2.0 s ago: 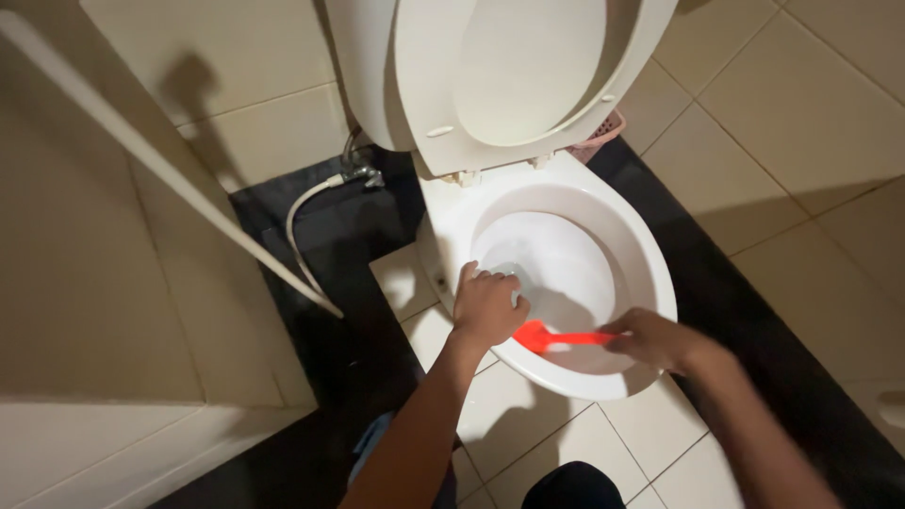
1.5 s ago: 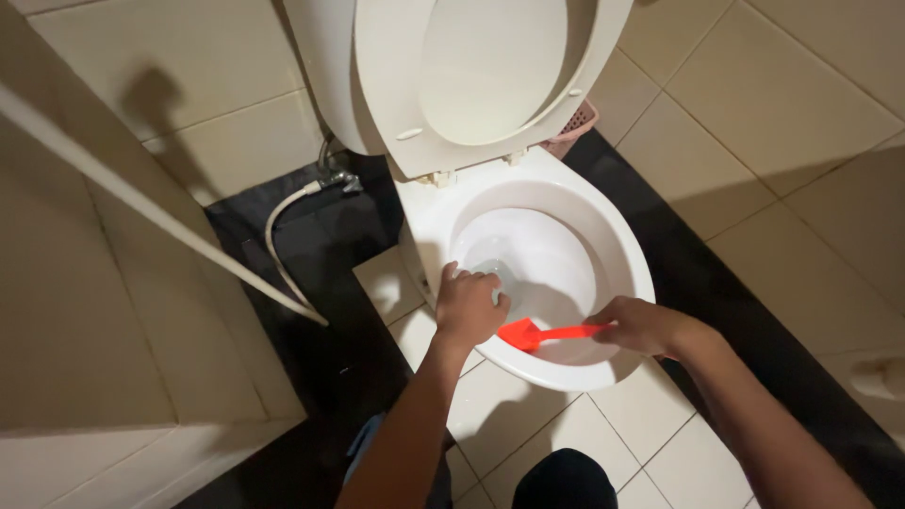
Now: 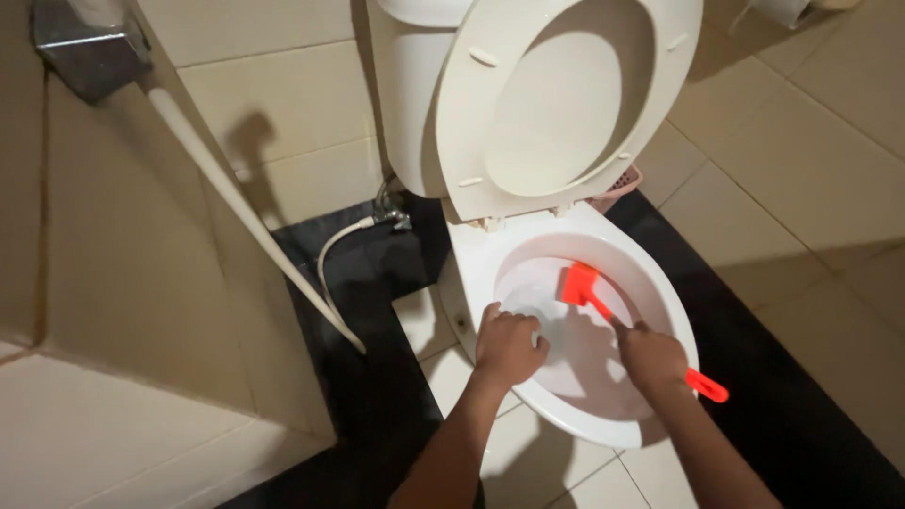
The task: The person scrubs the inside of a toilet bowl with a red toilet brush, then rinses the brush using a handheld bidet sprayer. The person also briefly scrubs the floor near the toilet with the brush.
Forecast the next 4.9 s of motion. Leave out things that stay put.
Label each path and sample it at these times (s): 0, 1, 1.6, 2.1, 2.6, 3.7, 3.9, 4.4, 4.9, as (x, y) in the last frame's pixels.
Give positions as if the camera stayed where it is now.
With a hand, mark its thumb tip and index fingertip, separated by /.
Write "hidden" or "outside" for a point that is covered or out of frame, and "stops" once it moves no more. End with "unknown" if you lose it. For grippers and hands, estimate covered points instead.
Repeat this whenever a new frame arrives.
red toilet brush: (614, 320) (613, 315) (645, 364) (632, 355) (633, 388) (614, 371) (624, 373) (585, 323) (623, 328)
left hand: (540, 339)/(534, 332) (568, 347)/(559, 345) (544, 323)/(540, 318) (549, 329)/(543, 326) (546, 334)/(543, 329) (559, 328)/(554, 323) (557, 326)/(553, 323) (566, 334)/(560, 327) (563, 335)/(556, 333)
right hand: (628, 340)/(614, 317) (626, 333)/(611, 310) (651, 369)/(650, 368) (632, 353)/(638, 366) (643, 394)/(642, 386) (621, 373)/(619, 372) (635, 374)/(627, 378) (589, 332)/(589, 319) (634, 340)/(616, 314)

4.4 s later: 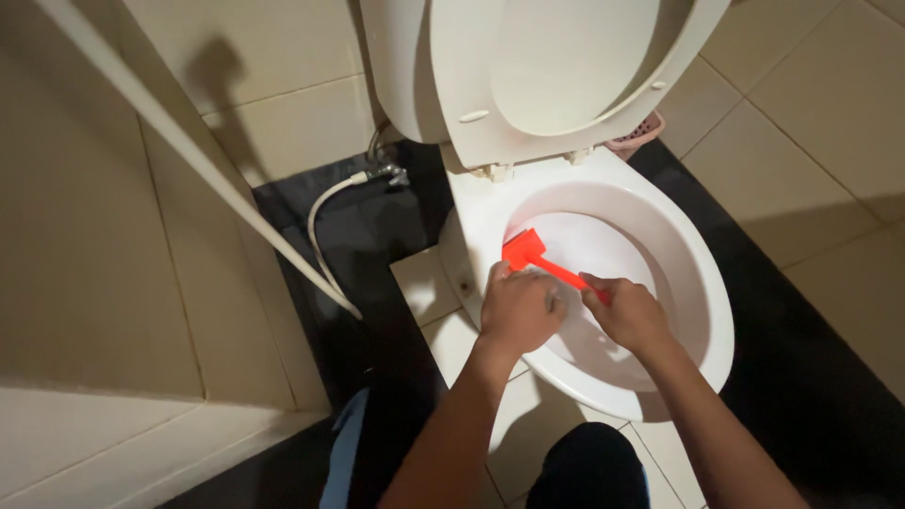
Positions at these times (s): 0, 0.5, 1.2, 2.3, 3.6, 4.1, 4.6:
red toilet brush: (580, 284) (621, 289) (612, 310) (598, 330) (618, 302) (592, 316) (592, 357)
left hand: (560, 299)/(552, 291) (556, 299)/(548, 297) (559, 305)/(548, 309) (555, 297)/(551, 293) (557, 309)/(551, 305) (571, 314)/(560, 317) (529, 313)/(522, 314)
right hand: (584, 294)/(584, 279) (633, 302)/(613, 274) (614, 323)/(611, 307) (607, 338)/(608, 333) (622, 312)/(620, 299) (593, 326)/(591, 311) (590, 364)/(587, 358)

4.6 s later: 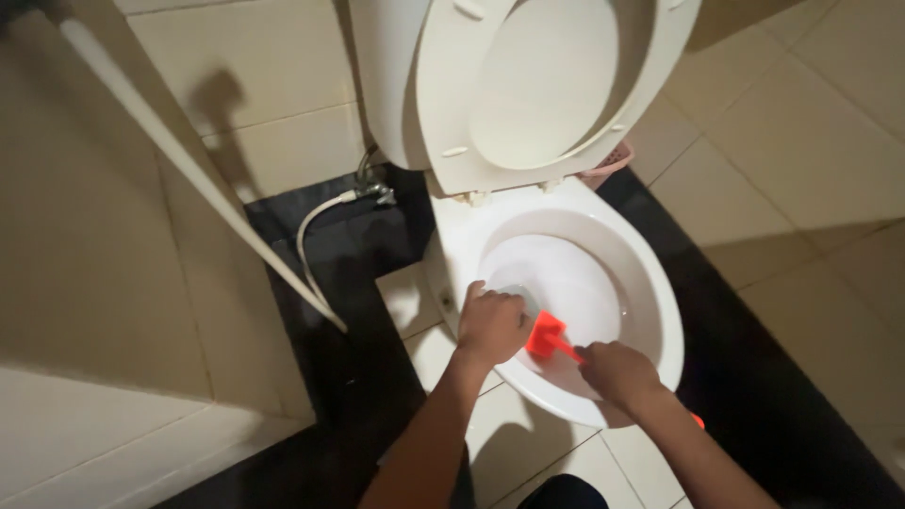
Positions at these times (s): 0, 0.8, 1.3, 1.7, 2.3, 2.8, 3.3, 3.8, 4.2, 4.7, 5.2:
red toilet brush: (585, 359) (572, 321) (596, 337) (621, 357) (648, 359) (658, 352) (625, 350) (583, 351) (555, 319) (597, 313) (599, 318)
left hand: (526, 316)/(519, 318) (506, 322)/(500, 323) (509, 318)/(505, 316) (515, 312)/(511, 310) (518, 316)/(516, 312) (517, 309)/(514, 307) (518, 311)/(514, 309) (518, 314)/(513, 314) (525, 326)/(520, 326) (518, 317)/(512, 319) (511, 316)/(509, 316)
right hand: (584, 366)/(581, 361) (585, 338)/(570, 309) (595, 334)/(604, 349) (629, 357)/(623, 358) (648, 356)/(652, 362) (644, 348)/(650, 353) (623, 347)/(627, 348) (598, 350)/(590, 351) (559, 331)/(556, 331) (593, 322)/(585, 309) (600, 318)/(610, 328)

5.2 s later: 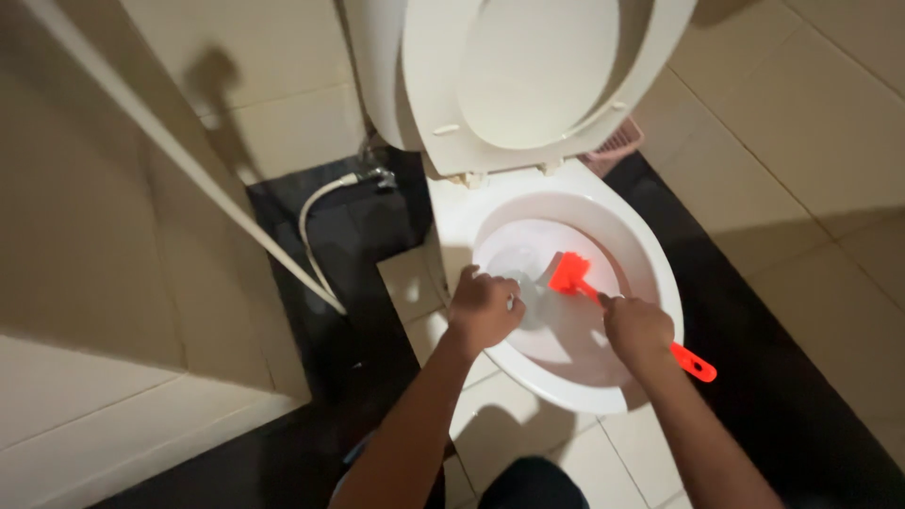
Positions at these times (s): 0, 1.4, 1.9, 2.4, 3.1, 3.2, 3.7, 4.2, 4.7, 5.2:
red toilet brush: (608, 305) (871, 342) hidden hidden outside outside outside outside outside hidden
left hand: (514, 299)/(512, 299) (887, 406)/outside unknown
right hand: (609, 305)/(619, 316) (857, 413)/(851, 334) unknown

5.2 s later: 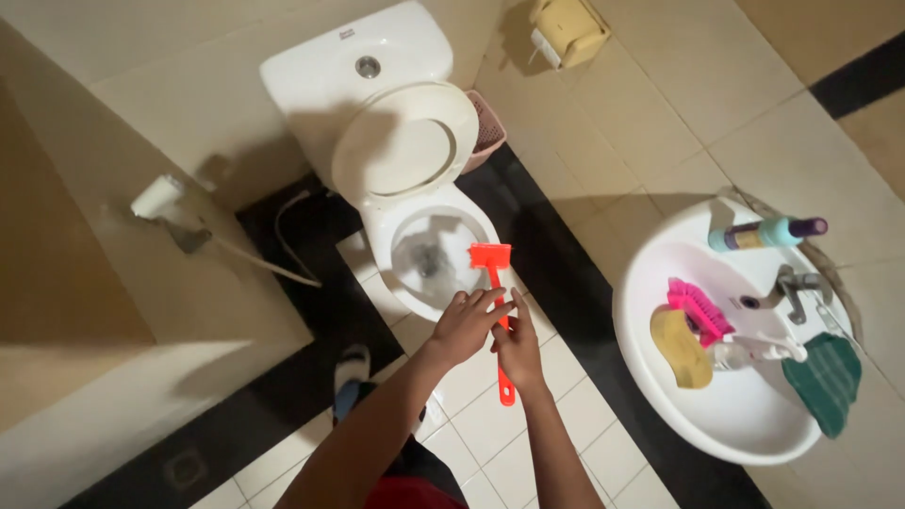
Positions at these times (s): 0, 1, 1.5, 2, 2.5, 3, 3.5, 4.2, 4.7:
red toilet brush: (501, 311) outside outside outside outside outside outside stops
left hand: (484, 324)/(510, 305) outside outside (253, 502)/(239, 489) (256, 474)/(244, 459) (262, 475)/(252, 460) (257, 479)/(245, 463) outside/(237, 499) (287, 502)/(275, 488)
right hand: (498, 328)/(518, 291) outside outside (244, 485)/(241, 474) (260, 453)/(258, 449) (258, 436)/(250, 420) (259, 443)/(252, 412) (264, 477)/(260, 440) (284, 482)/(273, 458)

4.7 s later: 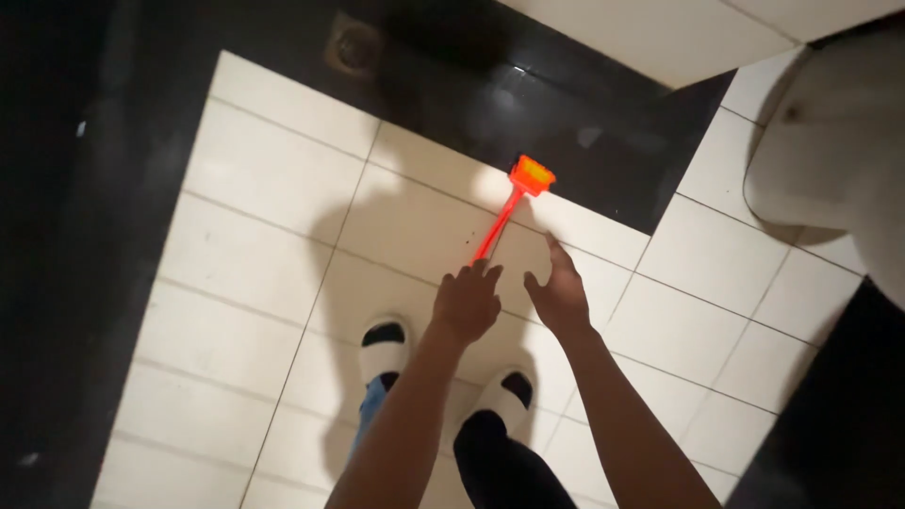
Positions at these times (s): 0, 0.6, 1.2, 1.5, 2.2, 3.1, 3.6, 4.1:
red toilet brush: (496, 230) (485, 276) (485, 262) (488, 257) (527, 213) (569, 210) (565, 199) (570, 212)
left hand: (496, 298)/(496, 264) (474, 289)/(487, 282) (472, 299)/(473, 301) (480, 301)/(483, 304) (550, 228)/(554, 214) (571, 221)/(576, 197) (564, 226)/(563, 185) (562, 226)/(568, 186)
right hand: (524, 275)/(547, 231) (520, 273)/(510, 246) (518, 280)/(513, 252) (534, 287)/(530, 257) (536, 239)/(555, 210) (561, 217)/(569, 210) (562, 217)/(593, 189) (559, 221)/(578, 200)

